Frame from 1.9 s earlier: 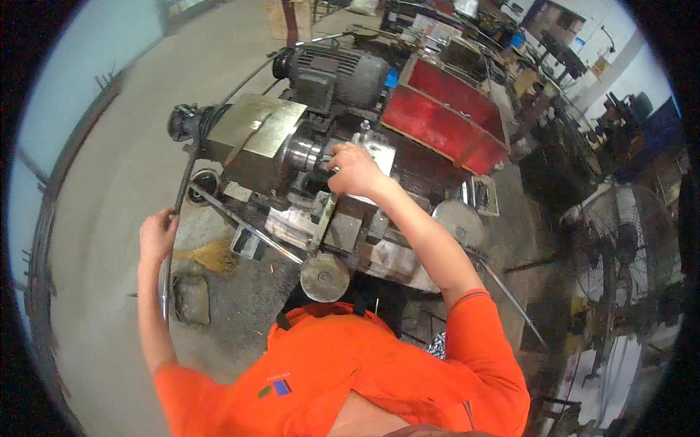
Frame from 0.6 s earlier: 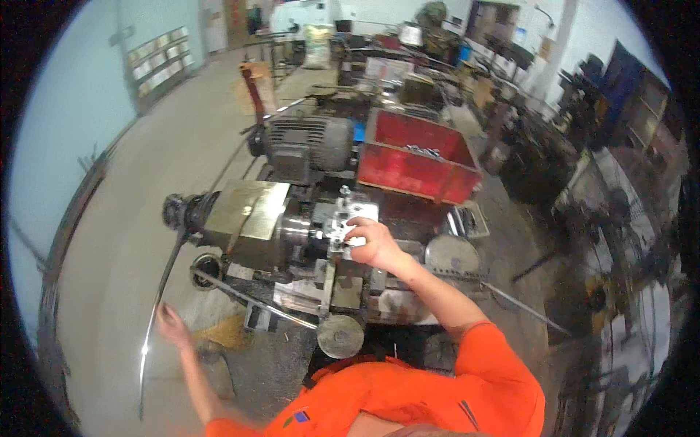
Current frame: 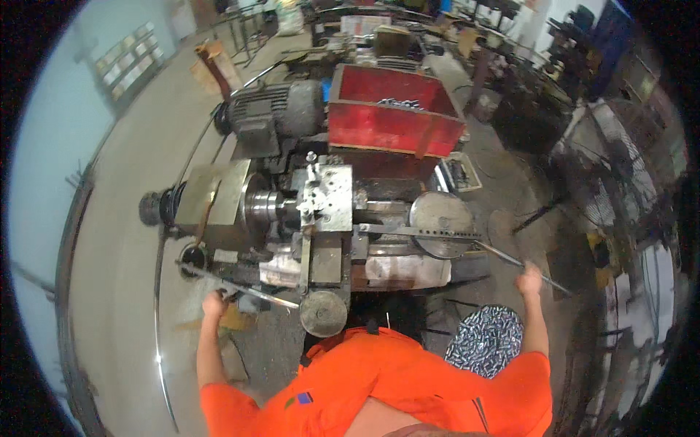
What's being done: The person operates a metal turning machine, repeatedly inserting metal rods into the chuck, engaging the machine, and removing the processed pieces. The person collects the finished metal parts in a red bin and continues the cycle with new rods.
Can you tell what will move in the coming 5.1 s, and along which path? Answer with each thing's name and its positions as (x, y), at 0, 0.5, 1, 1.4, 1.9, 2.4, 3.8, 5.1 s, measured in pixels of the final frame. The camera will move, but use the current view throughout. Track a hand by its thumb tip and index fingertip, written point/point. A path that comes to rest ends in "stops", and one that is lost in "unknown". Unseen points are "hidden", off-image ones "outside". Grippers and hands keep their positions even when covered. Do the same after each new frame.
long curved steel lever: (156, 311) (156, 311) (156, 311) (156, 311) (156, 311) (156, 311) (168, 326) (180, 312)
steel lever on large disc: (523, 265) (477, 301) (463, 302) (503, 288) (519, 266) (518, 263) (527, 269) (527, 269)
left hand: (227, 297)/(222, 291) (210, 268)/(214, 273) (212, 269)/(214, 273) (214, 270)/(217, 273) (238, 296)/(230, 297) (251, 302)/(240, 301) (176, 324)/(171, 331) (264, 271)/(259, 270)
right hand: (520, 275)/(525, 263) (481, 329)/(482, 328) (459, 336)/(456, 336) (507, 300)/(512, 296) (499, 275)/(515, 254) (500, 272)/(516, 253) (289, 218)/(290, 213) (530, 294)/(533, 289)

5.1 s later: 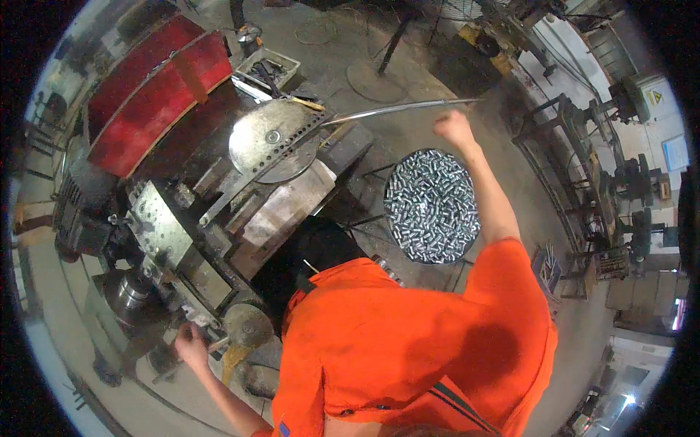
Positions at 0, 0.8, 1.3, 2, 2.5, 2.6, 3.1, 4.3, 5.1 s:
long curved steel lever: (164, 403) (164, 403) (164, 403) (164, 403) (164, 403) (164, 403) (164, 403) (181, 418) outside
short metal rod: hidden hidden hidden hidden hidden (417, 172) (292, 225) (148, 263) (146, 260)
left hand: (192, 323)/(190, 325) (191, 327)/(190, 327) (193, 321)/(190, 319) (189, 329)/(187, 328) (185, 327)/(182, 328) (186, 327)/(183, 327) (213, 287)/(213, 282) (183, 408)/(175, 408) outside
right hand: (434, 128)/(435, 121) (414, 164)/(418, 161) (423, 161)/(422, 155) (418, 177)/(421, 171) (418, 169)/(423, 165) (419, 169)/(424, 165) (324, 245)/(301, 236) (160, 266)/(155, 263) (153, 270)/(153, 263)

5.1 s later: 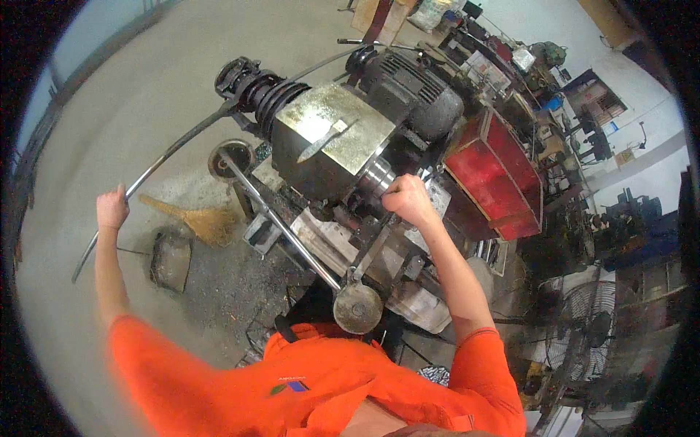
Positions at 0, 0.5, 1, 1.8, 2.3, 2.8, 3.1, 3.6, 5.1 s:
long curved steel lever: (133, 188) (153, 183) (153, 183) (153, 183) (153, 183) (153, 183) (153, 183) (153, 183) (194, 206)
steel lever with round hub: (280, 224) (280, 224) (280, 224) (260, 217) (262, 215) (272, 220) (263, 223) stops
steel lever on large disc: (497, 361) (497, 361) (496, 356) (434, 361) (437, 357) (490, 358) stops
left hand: (122, 201)/(121, 196) (187, 194)/(184, 184) (239, 221)/(239, 213) (242, 174)/(240, 172) (245, 174)/(242, 177) (253, 175)/(251, 180) (248, 219)/(238, 213) (247, 236)/(241, 223) (189, 218)/(174, 227)
right hand: (390, 201)/(390, 198) (426, 242)/(428, 222) (486, 335)/(501, 319) (416, 379)/(417, 373) (419, 380)/(422, 372) (481, 356)/(499, 349) (451, 353)/(471, 343) (452, 341)/(460, 330) (384, 199)/(386, 194)

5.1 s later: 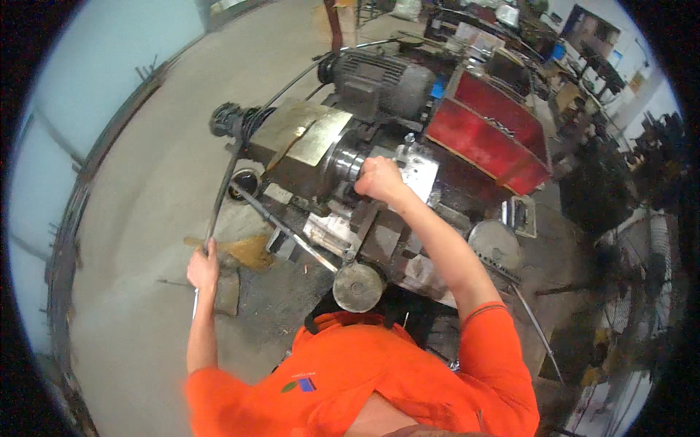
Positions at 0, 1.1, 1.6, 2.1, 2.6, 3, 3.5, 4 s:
long curved steel lever: (211, 232) (229, 229) (229, 229) (229, 229) (229, 229) (229, 229) (205, 240) (207, 238)
short metal rod: hidden hidden hidden (484, 354) (415, 263) (388, 244) (366, 171) (371, 171)
left hand: (209, 242)/(201, 253) (312, 226)/(308, 223) (314, 226)/(309, 221) (315, 228)/(312, 224) (415, 255)/(411, 273) (387, 249)/(382, 248) (207, 231)/(200, 219) (204, 261)/(198, 260)
right hand: (365, 184)/(367, 178) (509, 359)/(512, 357) (482, 355)/(487, 356) (487, 355)/(489, 356) (425, 296)/(421, 274) (395, 274)/(389, 256) (369, 182)/(370, 179) (366, 178)/(372, 176)

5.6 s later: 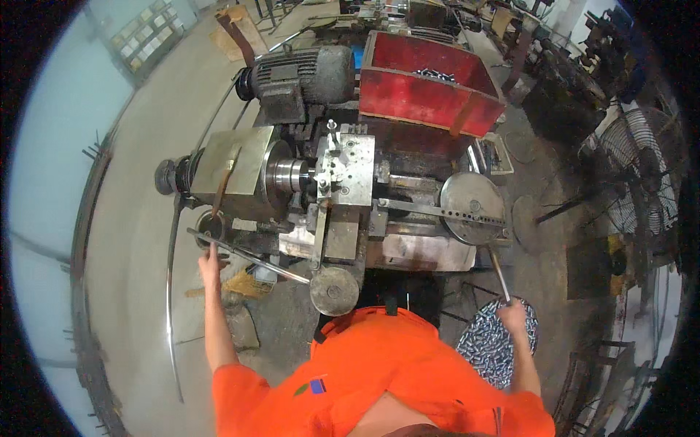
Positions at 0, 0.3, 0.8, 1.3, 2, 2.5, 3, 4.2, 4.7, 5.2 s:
long curved steel lever: (170, 279) (170, 279) (170, 279) (170, 279) (170, 279) (172, 266) (191, 284) (205, 274) stops
steel lever on large disc: (504, 291) (483, 292) (493, 290) (548, 262) stops
left hand: (217, 242)/(221, 247) (226, 235)/(228, 239) (226, 236)/(227, 242) (222, 246)/(229, 249) (266, 274)/(256, 268) (186, 261)/(185, 255) (201, 296)/(194, 304) (281, 240)/(278, 238) (283, 240)/(278, 238) (366, 242)/(363, 236)
right hand: (504, 308)/(509, 303) (474, 318)/(474, 315) (489, 314)/(500, 298) (519, 261)/(541, 242) (475, 272)/(477, 257) (326, 192)/(321, 180) (308, 187)/(310, 178) (516, 332)/(518, 333) (508, 333)/(513, 330) (442, 287)/(435, 262)

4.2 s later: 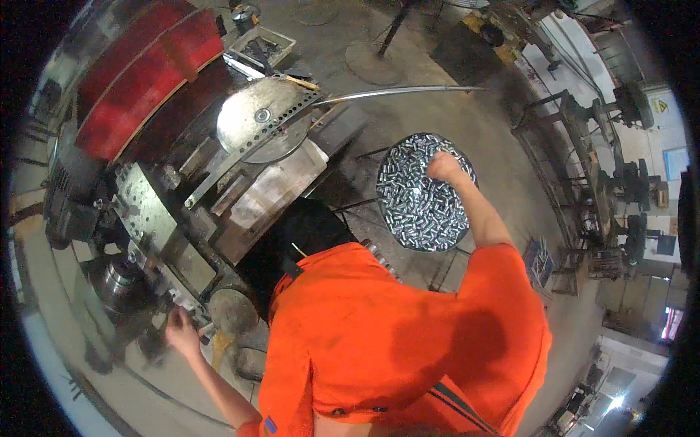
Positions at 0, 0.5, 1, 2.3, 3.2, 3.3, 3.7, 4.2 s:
long curved steel lever: (164, 395) (164, 395) (164, 395) (200, 406) (179, 416) (185, 414) stops
steel lever with round hub: (201, 332) (201, 332) (201, 332) (201, 332) (201, 332) (201, 332) (201, 332) (183, 340)
short metal rod: hidden hidden (257, 206) (134, 250) stops
left hand: (181, 309)/(179, 307) (180, 308)/(178, 309) (197, 267)/(196, 260) (210, 416)/(211, 419) (176, 414)/(173, 417) (174, 392)/(171, 393) (206, 337)/(201, 336) (160, 358)/(166, 355)
right hand: (432, 167)/(435, 165) (425, 173)/(428, 167) (292, 230)/(260, 219) (144, 258)/(141, 254) (147, 255)/(134, 255) (154, 243)/(135, 243) (293, 135)/(275, 123) (418, 109)/(421, 104)

